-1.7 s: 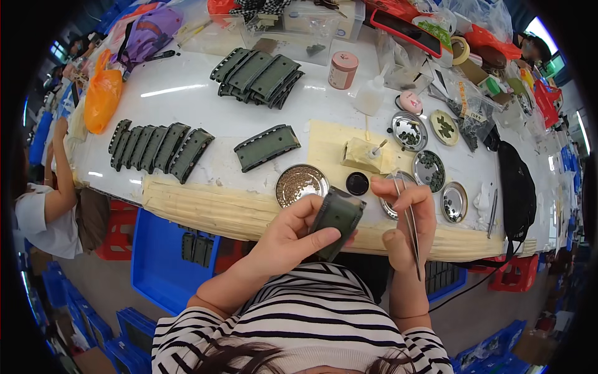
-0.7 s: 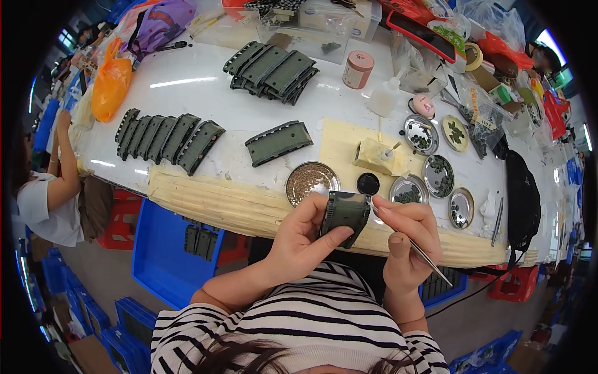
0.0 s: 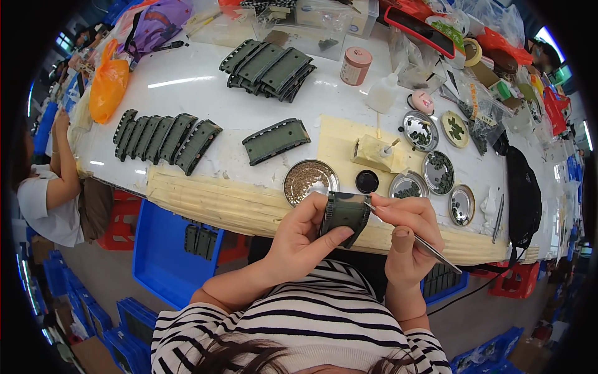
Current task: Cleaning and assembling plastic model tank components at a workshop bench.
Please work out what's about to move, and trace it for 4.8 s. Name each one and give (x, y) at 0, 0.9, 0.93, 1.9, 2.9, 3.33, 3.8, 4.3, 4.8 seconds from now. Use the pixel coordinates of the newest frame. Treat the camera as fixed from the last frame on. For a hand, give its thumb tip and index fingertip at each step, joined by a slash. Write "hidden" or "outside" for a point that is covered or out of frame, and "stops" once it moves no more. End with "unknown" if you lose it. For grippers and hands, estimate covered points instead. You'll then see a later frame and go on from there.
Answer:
green model tank hull: (345, 219) (345, 218) (345, 218) (343, 222) (343, 210) (334, 205) (350, 217) stops
metal tweezers: (414, 238) (413, 239) (413, 239) (446, 164) (413, 247) (388, 270) (391, 264) (372, 262) (373, 263)
left hand: (343, 230)/(343, 212) (346, 231)/(345, 210) (346, 231)/(345, 210) (345, 225)/(348, 201) (353, 217)/(365, 215) (349, 219)/(356, 204) (352, 231)/(345, 172) (353, 234)/(352, 183) (355, 232)/(355, 180)
right hand: (392, 226)/(380, 209) (393, 223)/(377, 211) (393, 223)/(377, 211) (437, 165)/(439, 160) (368, 216)/(369, 208) (369, 218)/(376, 209) (382, 211)/(387, 197) (390, 224)/(387, 201) (390, 228)/(387, 202)

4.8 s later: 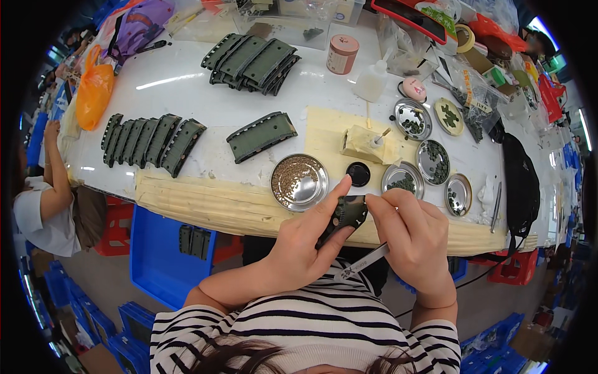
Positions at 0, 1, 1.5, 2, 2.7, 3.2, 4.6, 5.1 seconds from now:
green model tank hull: (345, 217) (343, 231) (337, 222) (332, 220) (336, 217) (332, 211) (348, 226) (351, 225)
metal tweezers: (367, 260) (396, 274) (475, 201) (464, 201) (455, 251) (387, 288) (378, 273) (381, 279)
left hand: (347, 228)/(345, 174) (349, 240)/(350, 184) (344, 228)/(346, 183) (338, 224)/(340, 182) (344, 237)/(353, 217) (345, 231)/(348, 225) (343, 237)/(356, 185) (344, 239)/(355, 186)
right hand: (383, 222)/(379, 196) (385, 228)/(381, 210) (464, 199)/(468, 194) (462, 198)/(462, 192) (430, 214)/(434, 212) (361, 240)/(352, 222) (367, 217)/(373, 205) (365, 224)/(372, 211)

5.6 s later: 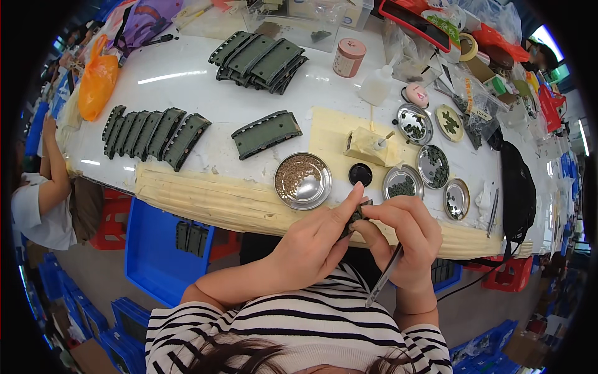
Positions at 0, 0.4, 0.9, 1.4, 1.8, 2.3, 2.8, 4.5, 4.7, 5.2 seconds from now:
green model tank hull: (353, 220) (352, 219) (347, 218) (327, 217) (336, 223) (335, 224) (336, 224) (341, 217) (340, 217) (345, 209)
metal tweezers: (385, 276) (382, 277) (418, 270) (419, 161) (432, 168) (440, 199) (439, 200) (433, 205) (438, 199) (400, 163)
thin glue applicator stick: (387, 137) (387, 137) (387, 137) (387, 137) (393, 138) (380, 176) (379, 175) (374, 184) (379, 182) (387, 140)
left hand: (344, 235)/(358, 183) (342, 235)/(356, 183) (341, 231)/(353, 186) (327, 216)/(338, 193) (325, 189)/(359, 187) (327, 186)/(363, 186) (330, 188)/(365, 187) (353, 233)/(331, 160) (352, 232)/(332, 161) (323, 216)/(353, 188)
right hand: (358, 223)/(371, 209) (356, 224)/(369, 210) (375, 222)/(393, 201) (400, 142)/(402, 131) (407, 137)/(409, 131) (400, 166)/(392, 164) (396, 167)/(390, 165) (392, 172)/(384, 171) (403, 163)/(393, 162) (391, 139)/(395, 135)

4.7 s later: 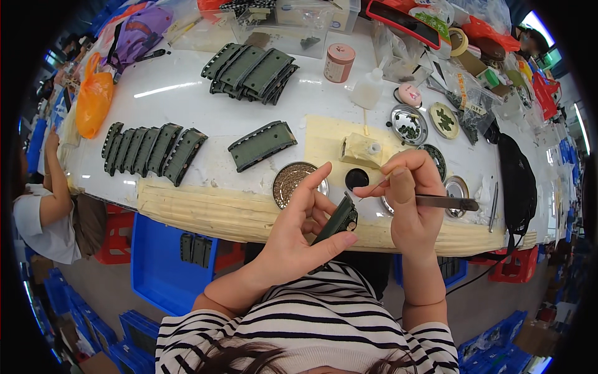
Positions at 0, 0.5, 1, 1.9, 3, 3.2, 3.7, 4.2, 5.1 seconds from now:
green model tank hull: (336, 224) (340, 217) (324, 225) (205, 159) (199, 170) stops
green model tank hull: (262, 145) (262, 145) (262, 145) (262, 145) (320, 229) (326, 228) (333, 231) (332, 227) (339, 217)
metal tweezers: (434, 201) (395, 166) (408, 168) (446, 229) (441, 254) (453, 216) (437, 194) (436, 190) (417, 223)
thin glue applicator stick: (373, 188) (380, 145) (377, 138) stops
left hand: (350, 238)/(327, 169) (321, 224)/(350, 194) (297, 211)/(338, 202) (231, 168)/(205, 137) (324, 226)/(342, 202) (332, 230)/(345, 207) (338, 225)/(342, 190) (333, 220)/(343, 225) (347, 218)/(358, 212)
right hand: (396, 168)/(387, 167) (384, 142)/(388, 139) (390, 144)/(396, 130) (412, 188)/(417, 179) (432, 234)/(406, 191) (454, 198)/(421, 192) (414, 187)/(411, 183) (414, 184)/(409, 181) (397, 216)/(376, 210)

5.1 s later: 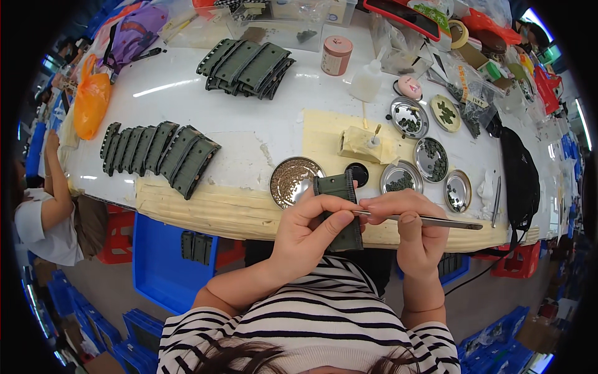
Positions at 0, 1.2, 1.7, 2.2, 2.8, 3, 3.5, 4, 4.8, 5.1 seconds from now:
green model tank hull: (338, 212) (318, 205) (307, 209) (299, 203) (303, 204) (303, 204) (303, 205) (302, 206) (308, 203) (308, 203)
metal tweezers: (418, 220) (420, 198) (402, 192) (410, 195) (408, 227) (408, 228) (406, 232) (403, 243) (403, 258) (400, 259)
left hand: (346, 214)/(358, 208) (323, 207)/(313, 158) (301, 204)/(300, 174) (288, 190)/(297, 174) (295, 194)/(307, 176) (296, 193)/(307, 176) (296, 193)/(306, 176) (297, 195)/(305, 178) (302, 192)/(315, 172) (302, 192)/(314, 172)
right hand: (397, 212)/(375, 206) (400, 183)/(383, 181) (377, 177)/(372, 176) (385, 181)/(376, 178) (382, 220)/(361, 214) (380, 220)/(361, 213) (372, 224)/(359, 214) (369, 227)/(357, 219) (373, 247)/(364, 232) (367, 246)/(360, 232)

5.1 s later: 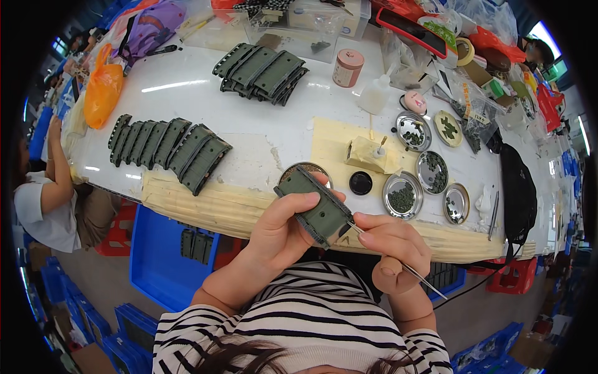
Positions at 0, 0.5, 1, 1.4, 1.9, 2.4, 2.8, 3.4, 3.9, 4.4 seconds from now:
green model tank hull: (314, 206) (316, 207) (318, 208) (320, 207) (325, 200) (324, 201) (323, 201) (321, 191) (319, 180) (317, 176)
metal tweezers: (400, 262) (399, 265) (401, 264) (401, 270) (388, 283) (381, 279) (380, 279) (398, 282) (387, 263) (387, 255)
left hand: (310, 195)/(322, 177) (312, 195)/(325, 179) (313, 194)/(328, 180) (310, 181)/(333, 177) (272, 160)/(332, 179) (278, 161)/(327, 180) (281, 162)/(324, 179) (274, 156)/(325, 176) (276, 155)/(334, 174) (266, 152)/(318, 167)
right hand: (369, 250)/(364, 235) (368, 255)/(360, 239) (367, 256)/(361, 242) (369, 299)/(364, 251) (347, 288)/(359, 248) (342, 269)/(353, 237) (338, 270)/(349, 237) (351, 288)/(363, 241) (345, 247)/(346, 214) (339, 249)/(348, 209)

